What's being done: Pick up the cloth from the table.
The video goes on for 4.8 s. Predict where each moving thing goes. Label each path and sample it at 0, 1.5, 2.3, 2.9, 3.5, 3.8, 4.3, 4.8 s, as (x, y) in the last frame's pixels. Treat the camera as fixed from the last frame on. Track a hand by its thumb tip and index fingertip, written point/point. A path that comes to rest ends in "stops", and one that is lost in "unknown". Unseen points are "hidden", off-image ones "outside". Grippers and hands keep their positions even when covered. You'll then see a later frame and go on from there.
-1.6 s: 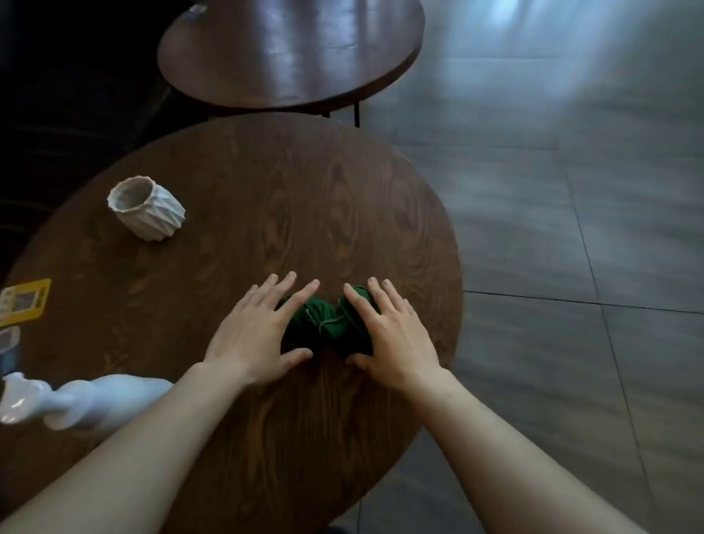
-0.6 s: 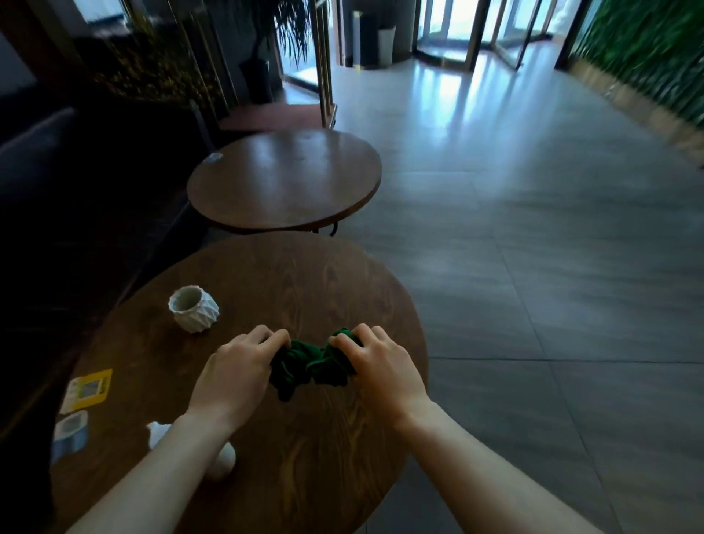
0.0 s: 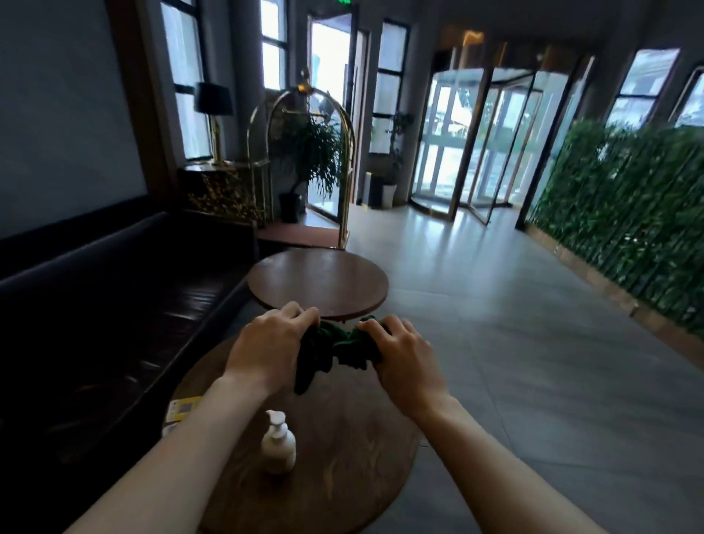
green cloth: (333, 347) (410, 467) outside outside outside outside outside outside
left hand: (299, 340)/(316, 323) (362, 460)/(384, 438) outside outside outside outside outside outside
right hand: (373, 350)/(362, 325) (456, 450)/(438, 410) outside outside outside outside outside outside

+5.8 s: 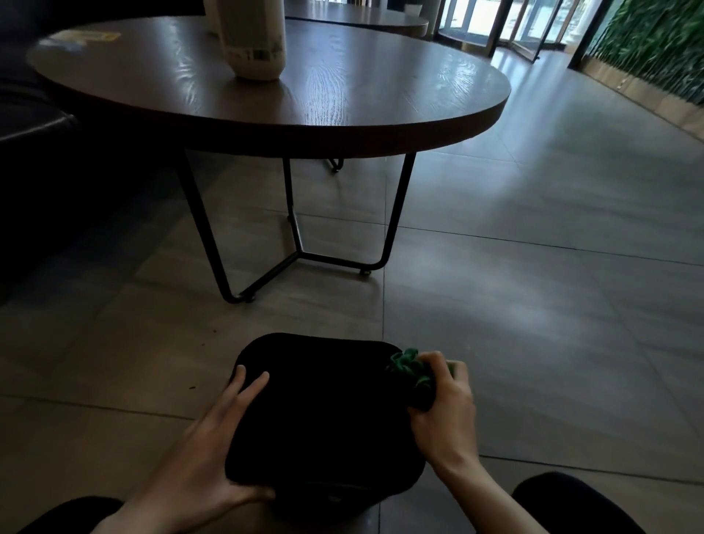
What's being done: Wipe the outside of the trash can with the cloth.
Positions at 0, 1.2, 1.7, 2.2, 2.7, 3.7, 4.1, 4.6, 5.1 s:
green cloth: (411, 375) (343, 342) (340, 383) (329, 422) (340, 425) (349, 358) (341, 399) (341, 350) (351, 409)
black trash can: (327, 424) (312, 401) (314, 399) (313, 397) (317, 399) (315, 403) (316, 402) (316, 404) (319, 398)
left hand: (277, 515)/(263, 370) (286, 339)/(306, 313) (282, 336)/(302, 312) (282, 335)/(302, 311) (285, 337)/(305, 313) stops
right hand: (411, 400)/(409, 366) (328, 383)/(326, 343) (327, 414)/(313, 400) (321, 454)/(305, 449) (323, 472)/(301, 464) (351, 365)/(365, 348) (290, 442)/(305, 390) (326, 367)/(346, 337) (317, 428)/(306, 409)

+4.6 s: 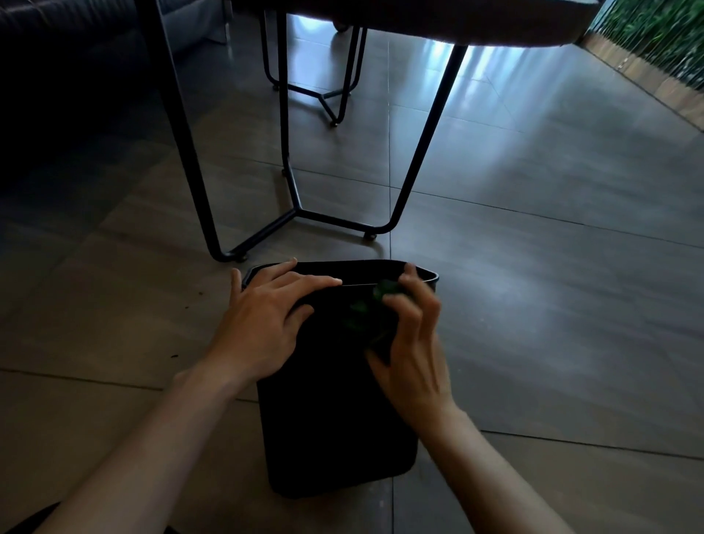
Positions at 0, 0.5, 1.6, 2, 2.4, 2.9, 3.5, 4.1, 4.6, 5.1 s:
green cloth: (376, 314) (381, 385) (411, 291) (390, 411) (408, 296) (407, 304) (409, 439) (530, 318) (454, 343) (420, 322)
black trash can: (338, 378) (341, 370) (339, 375) (340, 373) (336, 378) (339, 380) (343, 382) (344, 395) (317, 397) (333, 404)
left hand: (308, 299)/(337, 271) (309, 294)/(336, 268) (310, 299)/(338, 273) (312, 302)/(338, 276) (309, 303)/(336, 274) (312, 306)/(339, 276) (314, 307)/(339, 278) (310, 325)/(340, 305) (260, 325)/(278, 309) (348, 322)/(365, 269)
right hand: (355, 335)/(384, 298) (339, 407)/(325, 384) (389, 310)/(394, 270) (354, 438)/(336, 412) (390, 323)/(393, 277) (383, 336)/(386, 290) (374, 476)/(358, 459) (519, 307)/(492, 255) (440, 336)/(419, 315) (393, 301)/(374, 281)

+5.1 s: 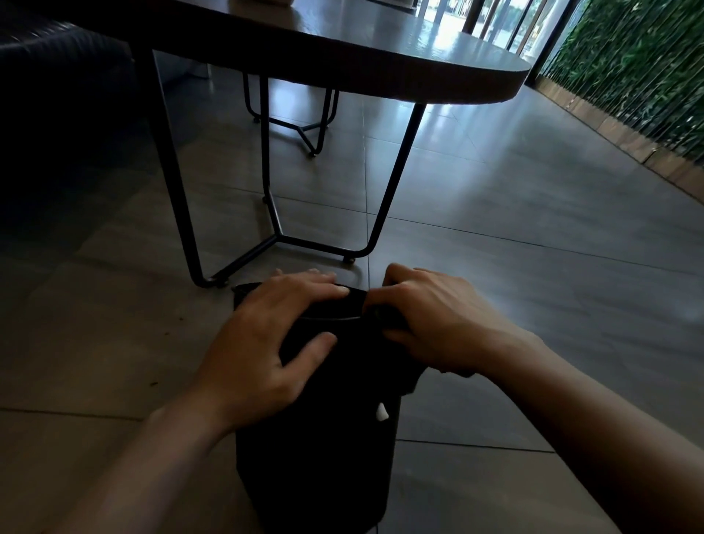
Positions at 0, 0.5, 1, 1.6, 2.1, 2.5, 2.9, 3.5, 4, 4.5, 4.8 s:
green cloth: (396, 336) (368, 305) (337, 418) (356, 353) (335, 416) (307, 336) (315, 437) (316, 392) (319, 312) (331, 446) (315, 310)
black trash can: (319, 413) (301, 406) (293, 400) (291, 400) (288, 392) (284, 397) (288, 398) (287, 397) (293, 395) (291, 395) (288, 399)
left hand: (332, 336)/(346, 288) (290, 329)/(297, 272) (275, 330)/(284, 275) (277, 323)/(280, 267) (273, 317)/(274, 262) (268, 319)/(271, 265) (273, 322)/(276, 267) (275, 320)/(278, 266) (281, 315)/(290, 263) (280, 323)/(285, 267) (278, 320)/(290, 266)
right hand: (372, 318)/(355, 300) (372, 309)/(385, 269) (290, 488)/(288, 439) (363, 360)/(367, 328) (320, 439)/(339, 392) (292, 373)/(305, 314) (259, 519)/(278, 431) (284, 432)/(293, 370) (305, 331)/(331, 279) (291, 497)/(277, 453) (302, 327)/(323, 279)

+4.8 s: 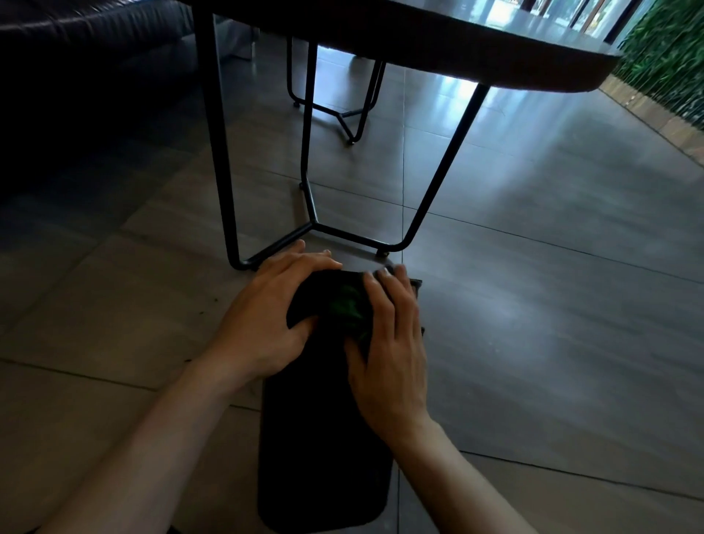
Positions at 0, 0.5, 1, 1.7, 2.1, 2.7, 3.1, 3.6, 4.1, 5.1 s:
green cloth: (360, 307) (365, 447) (355, 378) (354, 357) (353, 349) (357, 398) (357, 364) (366, 312) (397, 308) (361, 348)
right hand: (345, 324)/(371, 276) (321, 489)/(311, 448) (323, 397)/(338, 343) (333, 382)/(354, 326) (342, 366)/(360, 313) (328, 415)/(346, 363) (334, 385)/(355, 329) (351, 333)/(374, 283) (385, 322)/(412, 290) (349, 374)/(364, 321)

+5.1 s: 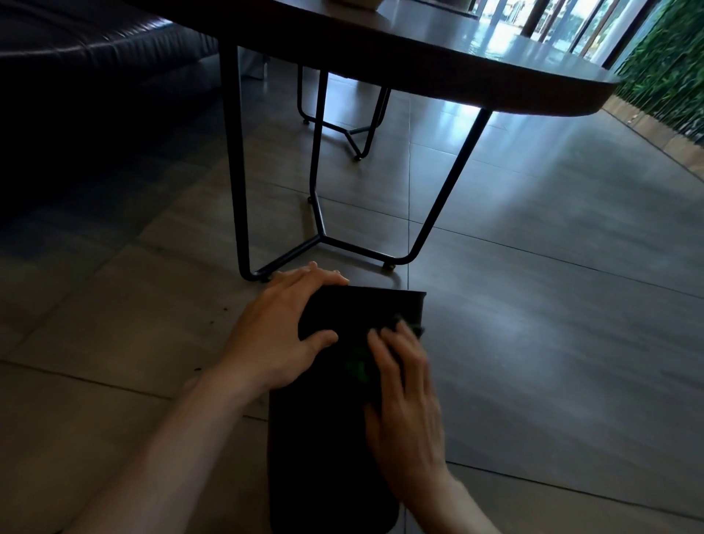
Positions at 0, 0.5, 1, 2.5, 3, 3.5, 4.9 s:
green cloth: (372, 358) (380, 419) (381, 419) (364, 352) (370, 399) (360, 409) (364, 296)
left hand: (337, 333)/(347, 277) (330, 335)/(343, 281) (330, 333)/(340, 278) (320, 329)/(328, 275) (318, 326)/(324, 272) (315, 327)/(320, 272) (326, 334)/(335, 275)
right hand: (360, 383)/(375, 331) (334, 456)/(334, 411) (337, 454)/(341, 410) (339, 373)/(353, 325) (333, 431)/(329, 389) (317, 442)/(308, 411) (358, 319)/(366, 290)

